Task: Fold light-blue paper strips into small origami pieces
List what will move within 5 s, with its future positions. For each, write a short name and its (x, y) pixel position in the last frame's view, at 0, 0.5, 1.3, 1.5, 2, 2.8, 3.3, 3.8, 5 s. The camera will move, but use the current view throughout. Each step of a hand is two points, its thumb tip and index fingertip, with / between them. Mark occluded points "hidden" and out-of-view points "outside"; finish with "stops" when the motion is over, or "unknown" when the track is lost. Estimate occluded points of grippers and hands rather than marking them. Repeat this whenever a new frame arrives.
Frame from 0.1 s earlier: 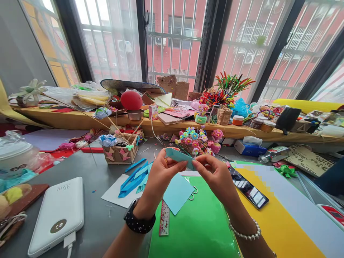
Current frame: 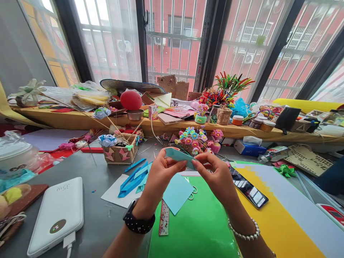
folded light-blue paper strip: (180, 157) (181, 159) (186, 163) (186, 165) (185, 165) (192, 161) (191, 162) (191, 162) (188, 160)
left hand: (189, 162)/(180, 152) (189, 162)/(181, 153) (187, 162)/(187, 159) (184, 164)/(188, 160) (187, 173)/(191, 158) (187, 165)/(188, 165) (187, 167)/(189, 165) (186, 164)/(187, 163) (184, 159)/(182, 155)
right hand: (194, 162)/(193, 163) (196, 163)/(193, 161) (197, 164)/(196, 163) (197, 166)/(194, 163) (198, 166)/(196, 163) (195, 168)/(195, 159) (198, 168)/(199, 167) (198, 168)/(197, 166) (199, 162)/(206, 152)

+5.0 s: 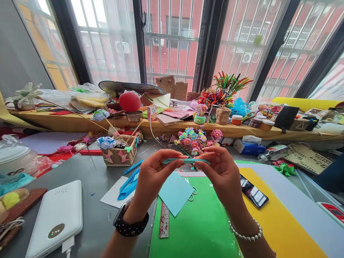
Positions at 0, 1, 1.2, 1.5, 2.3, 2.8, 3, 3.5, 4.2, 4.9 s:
folded light-blue paper strip: (187, 161) (188, 159) (188, 162) (189, 166) (194, 169) (196, 170) (194, 169) (188, 170) (180, 163) (167, 154)
left hand: (183, 161)/(180, 156) (179, 159)/(174, 153) (183, 165)/(187, 160) (187, 167)/(190, 165) (195, 174)/(196, 174) (197, 175)/(196, 177) (195, 174)/(194, 177) (193, 169)/(190, 173) (183, 163)/(185, 157) (165, 151)/(165, 145)
right hand: (198, 164)/(205, 153) (201, 161)/(206, 154) (199, 163)/(199, 159) (197, 167)/(196, 161) (199, 167)/(197, 166) (200, 170)/(197, 169) (199, 168)/(197, 170) (208, 159)/(198, 163) (185, 174)/(189, 186) (188, 170)/(189, 184)

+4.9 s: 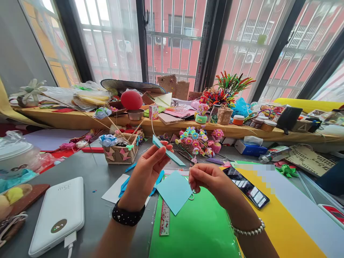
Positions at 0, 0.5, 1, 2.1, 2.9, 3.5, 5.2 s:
folded light-blue paper strip: (169, 152) (171, 158) (153, 181) (153, 181) hidden hidden hidden
light-blue square paper sheet: (175, 191) (175, 191) (175, 191) (175, 179) (190, 148) (180, 144) (160, 142)
small metal scissors: (192, 195) (192, 195) (192, 195) (192, 195) (192, 195) (187, 188) (194, 184)
left hand: (167, 149)/(167, 143) (171, 151)/(171, 148) (144, 164)/(145, 165) (163, 164)/(162, 164) (194, 178)/(193, 159) (177, 157)/(180, 162) (171, 180)/(151, 185)
right hand: (190, 169)/(190, 183) (187, 169)/(190, 176) (189, 175)/(192, 178) (188, 177)/(192, 177) (201, 154)/(195, 156) (193, 193)/(191, 187) (200, 184)/(198, 179)

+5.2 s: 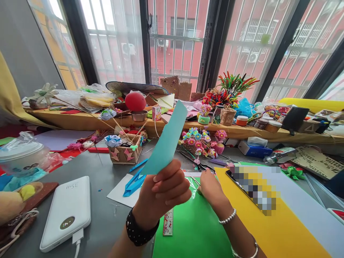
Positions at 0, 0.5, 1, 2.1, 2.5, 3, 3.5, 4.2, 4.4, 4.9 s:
light-blue square paper sheet: (167, 142) (170, 140) (166, 148) (170, 155) (171, 154) (171, 152) (171, 153) (171, 150) stops
small metal scissors: (197, 184) (195, 178) (209, 157) (200, 178) (200, 177) (202, 178) (200, 176) stops
left hand: (175, 179)/(156, 184) (177, 152)/(172, 175) (176, 161)/(178, 160) (179, 168)/(179, 161) (178, 168)/(183, 161) (175, 168)/(181, 160) (176, 168)/(183, 160) (178, 167)/(179, 156) (178, 164)/(179, 155) (176, 164)/(181, 157)
right hand: (203, 185)/(201, 179) (199, 185)/(199, 187) (201, 158)/(202, 170) (197, 190)/(190, 191) (197, 189)/(191, 191) (200, 190)/(194, 192) (195, 186)/(199, 191) (199, 189)/(201, 192) (200, 190)/(200, 193) (197, 187)/(198, 192)

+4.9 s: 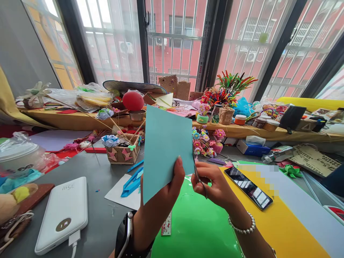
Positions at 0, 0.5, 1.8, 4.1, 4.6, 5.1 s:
light-blue square paper sheet: (168, 150) (166, 153) (169, 152) hidden hidden (174, 156)
small metal scissors: (197, 176) (196, 176) (199, 177) (197, 174) (198, 174) (203, 172)
right hand: (195, 187)/(197, 192) (191, 186)/(194, 192) (196, 187)/(193, 191) (194, 184)/(197, 190) (194, 182)/(198, 189) (201, 181)/(201, 186)

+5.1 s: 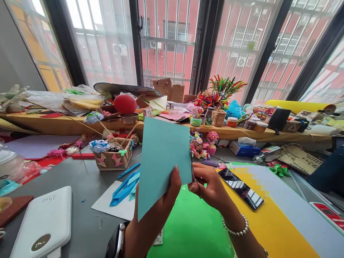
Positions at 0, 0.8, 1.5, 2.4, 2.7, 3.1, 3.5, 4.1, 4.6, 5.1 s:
light-blue square paper sheet: (164, 162) (165, 161) (166, 160) (167, 159) (167, 158) (164, 156) (183, 175) (174, 201) (173, 177) (177, 165)
small metal scissors: (193, 177) (193, 175) (194, 173) (195, 170) (196, 170) (201, 162) (207, 159) (215, 155) (211, 158) (211, 158)
right hand: (190, 187)/(193, 192) (188, 181)/(197, 191) (191, 182)/(194, 190) (190, 176)/(197, 189) (194, 181)/(196, 189) (197, 170)/(193, 181) (196, 165)/(193, 167) (201, 165)/(198, 173) (195, 167)/(199, 172) (195, 163)/(198, 166)

